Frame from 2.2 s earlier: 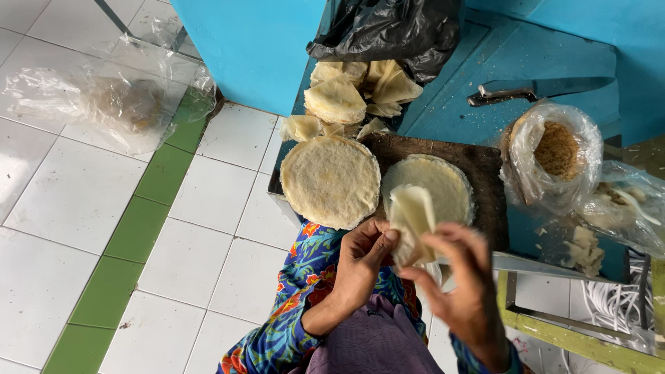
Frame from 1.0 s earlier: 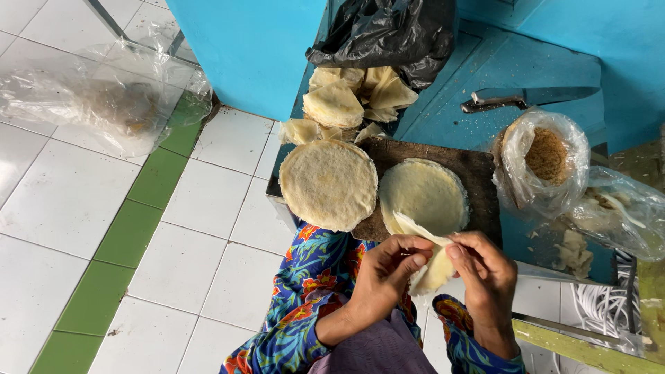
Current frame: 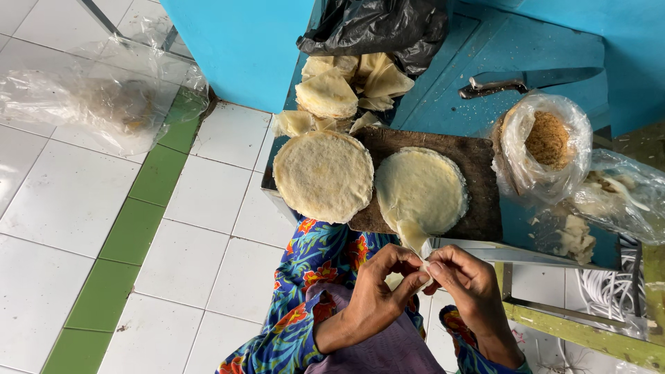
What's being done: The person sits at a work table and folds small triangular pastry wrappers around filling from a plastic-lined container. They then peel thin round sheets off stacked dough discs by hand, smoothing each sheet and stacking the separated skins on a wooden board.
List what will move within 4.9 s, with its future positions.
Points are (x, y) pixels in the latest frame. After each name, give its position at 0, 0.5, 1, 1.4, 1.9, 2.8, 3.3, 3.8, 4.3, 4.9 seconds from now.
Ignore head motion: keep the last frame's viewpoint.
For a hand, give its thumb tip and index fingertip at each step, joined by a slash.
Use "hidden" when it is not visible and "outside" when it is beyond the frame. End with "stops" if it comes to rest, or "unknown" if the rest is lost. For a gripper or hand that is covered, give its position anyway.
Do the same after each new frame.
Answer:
thin round dough sheet: (416, 249) (413, 273) (408, 273) (404, 277) (403, 284) (409, 274) (482, 264) (420, 189) (424, 195) (421, 181)
thin round dough sheet: hidden hidden hidden hidden hidden (381, 274) (361, 276) (321, 268) (332, 266) (414, 235)
left hand: (426, 277)/(417, 264) (400, 269)/(395, 264) (381, 275)/(382, 264) (384, 267)/(389, 272) (397, 263)/(394, 268) (376, 264)/(386, 257) (322, 269)/(330, 262) (305, 255)/(316, 255) (325, 255)/(338, 256) (399, 233)/(396, 220)
right hand: (436, 266)/(426, 267) (432, 272)/(426, 271) (421, 279)/(420, 264) (421, 273)/(418, 269) (414, 275)/(405, 264) (408, 267)/(409, 248) (511, 234)/(514, 227) (449, 180)/(447, 171) (444, 182)/(455, 163) (440, 231)/(435, 222)

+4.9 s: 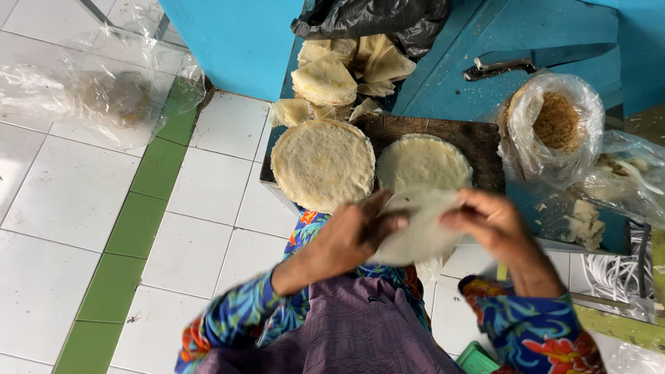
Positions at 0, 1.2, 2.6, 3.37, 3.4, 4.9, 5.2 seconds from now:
stack of round dough sheets: (323, 165) (324, 167) (348, 177) (370, 191) (370, 191) (384, 206) (382, 207)
thin round dough sheet: (418, 224) (424, 177) stops
left hand: (402, 222)/(399, 209) (297, 180)/(273, 155) (335, 207)/(344, 207) (369, 225)/(371, 228) (368, 225)/(370, 229) (374, 249)/(364, 226) (375, 246)/(364, 222)
right hand: (444, 218)/(439, 209) (362, 158)/(380, 131) (358, 215)/(362, 198) (394, 220)/(393, 210) (393, 222)/(392, 210) (384, 233)/(395, 215) (394, 227)/(405, 225)

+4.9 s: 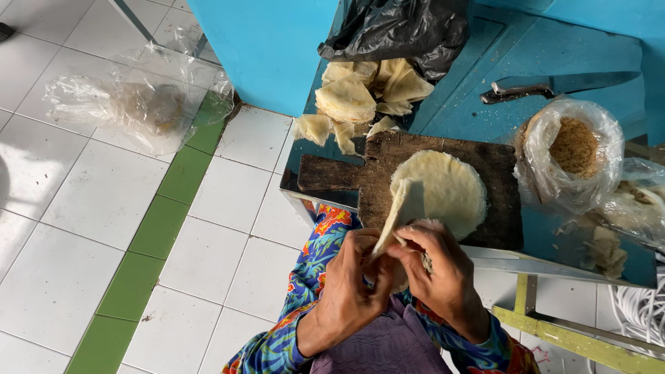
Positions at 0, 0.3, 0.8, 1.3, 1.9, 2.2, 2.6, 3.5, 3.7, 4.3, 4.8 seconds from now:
stack of round dough sheets: (397, 220) (395, 221) (377, 233) (355, 231) (306, 212) (328, 212) (402, 212) (419, 212) (417, 207) (394, 216) (400, 227)
thin round dough sheet: hidden hidden (397, 213) (473, 209) (436, 196) (437, 195) (455, 180) stops
left hand: (386, 263)/(377, 240) (386, 260)/(377, 235) (373, 253)/(369, 224) (321, 246)/(312, 227) (275, 236)/(271, 222) (297, 229)/(292, 211) (355, 227)/(367, 207) (386, 232)/(393, 246) (388, 237)/(395, 249) (421, 262)/(405, 229) (393, 249)/(390, 228)
right hand: (396, 247)/(407, 230) (407, 242)/(418, 240) (403, 234)/(408, 208) (511, 184)/(508, 179) (465, 177)/(468, 170) (465, 184)/(479, 164) (431, 207)/(442, 169) (422, 223)/(430, 207) (408, 267)/(425, 244) (432, 256)/(437, 245) (431, 241)/(429, 222)

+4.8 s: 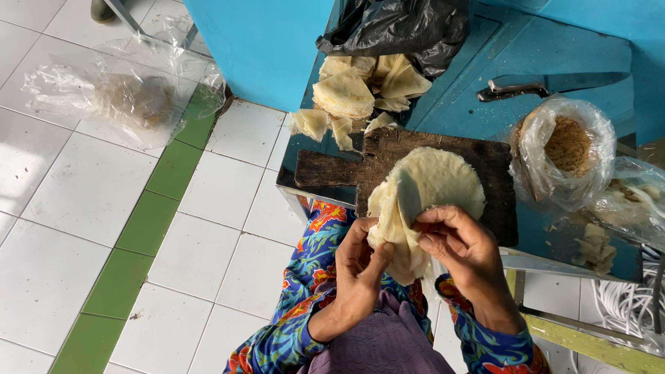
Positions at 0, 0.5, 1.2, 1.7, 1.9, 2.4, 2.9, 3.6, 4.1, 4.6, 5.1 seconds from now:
stack of round dough sheets: (396, 223) (398, 223) (391, 234) (279, 207) (282, 202) (323, 207) (382, 212) (378, 211) (285, 189) (299, 192) (398, 198)
thin round dough sheet: hidden hidden (460, 214) (522, 191) (441, 184) (432, 196) (446, 185) (446, 185) (446, 185) hidden hidden
thin round dough sheet: hidden hidden hidden hidden hidden hidden (404, 199) (470, 195) (451, 194) (437, 197) hidden
left hand: (388, 245)/(386, 224) (394, 246)/(384, 228) (371, 246)/(362, 234) (244, 226)/(249, 203) (240, 224)/(252, 203) (288, 221)/(294, 200) (383, 235)/(369, 204) (337, 228)/(342, 214) (251, 222)/(252, 198) (266, 221)/(267, 197) (349, 217)/(364, 201)
right hand: (426, 237)/(424, 219) (423, 241)/(422, 239) (488, 197)/(487, 197) (547, 159)/(546, 158) (486, 161)/(483, 156) (453, 189)/(476, 165) (429, 223)/(429, 217) (501, 177)/(502, 170) (485, 176)/(478, 166) (434, 170)/(433, 172) (427, 190)/(440, 146)

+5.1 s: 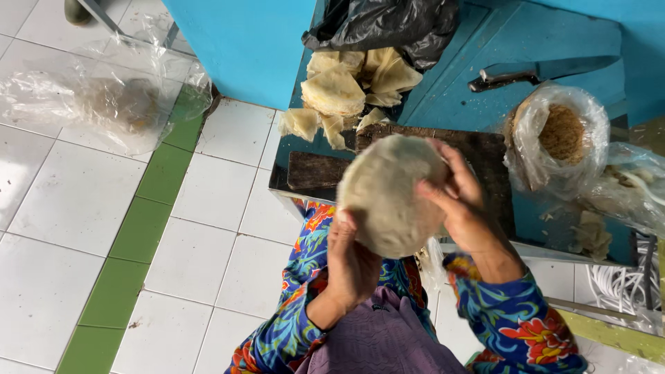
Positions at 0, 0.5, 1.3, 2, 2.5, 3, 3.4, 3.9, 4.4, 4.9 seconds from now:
stack of round dough sheets: (394, 194) (422, 199) (396, 197) (388, 214) (273, 209) (293, 209) (304, 210) (325, 209) (308, 205) (316, 206)
thin round dough sheet: hidden hidden hidden (466, 201) (502, 182) (429, 187) (428, 189) (432, 190) (421, 186) (427, 189)
left hand: (345, 216)/(359, 199) (392, 225)/(397, 211) (399, 232)/(389, 206) (355, 221)/(352, 205) (240, 228)/(235, 200) (258, 224)/(255, 199) (270, 220)/(268, 195) (291, 212)/(291, 191) (274, 211)/(274, 186) (283, 212)/(285, 186)
right hand: (423, 184)/(433, 139) (449, 179)/(461, 142) (428, 228)/(425, 223) (496, 177)/(497, 179) (516, 149)/(515, 153) (460, 179)/(456, 179) (454, 190)/(454, 180) (461, 177)/(467, 172) (458, 167)/(456, 171) (459, 191)/(462, 188)

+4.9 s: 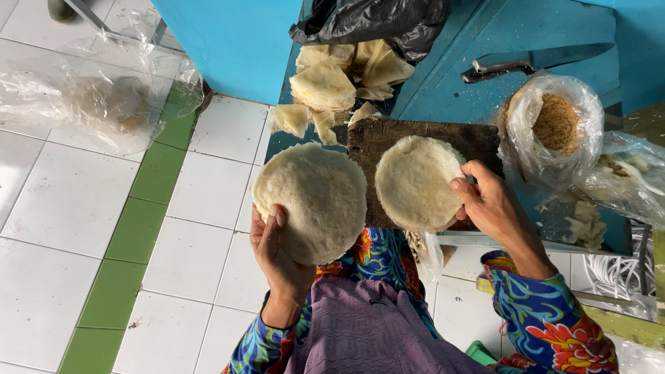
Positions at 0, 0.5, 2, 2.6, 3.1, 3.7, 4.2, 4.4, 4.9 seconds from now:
stack of round dough sheets: (310, 204) (374, 208) (404, 194) (401, 196) (402, 211) (382, 201) (397, 189) (379, 201) (307, 174)
thin round dough sheet: (421, 183) (437, 176) stops
thin round dough sheet: hidden hidden hidden hidden (425, 207) (403, 192) (413, 191) (429, 193) (510, 166)
left hand: (276, 210)/(277, 184) (340, 209)/(341, 191) (415, 230)/(419, 218) (403, 225)/(408, 214) (404, 230)/(399, 213) (395, 228)/(376, 197) (395, 226)/(395, 205) (378, 221)/(382, 203) (276, 196)/(280, 178)
right hand: (454, 184)/(457, 181) (425, 197)/(425, 161) (432, 228)/(440, 221) (435, 224)/(433, 218) (444, 197)/(439, 190) (424, 217)/(423, 210) (397, 224)/(416, 203) (452, 185)/(449, 184) (561, 136)/(553, 125)

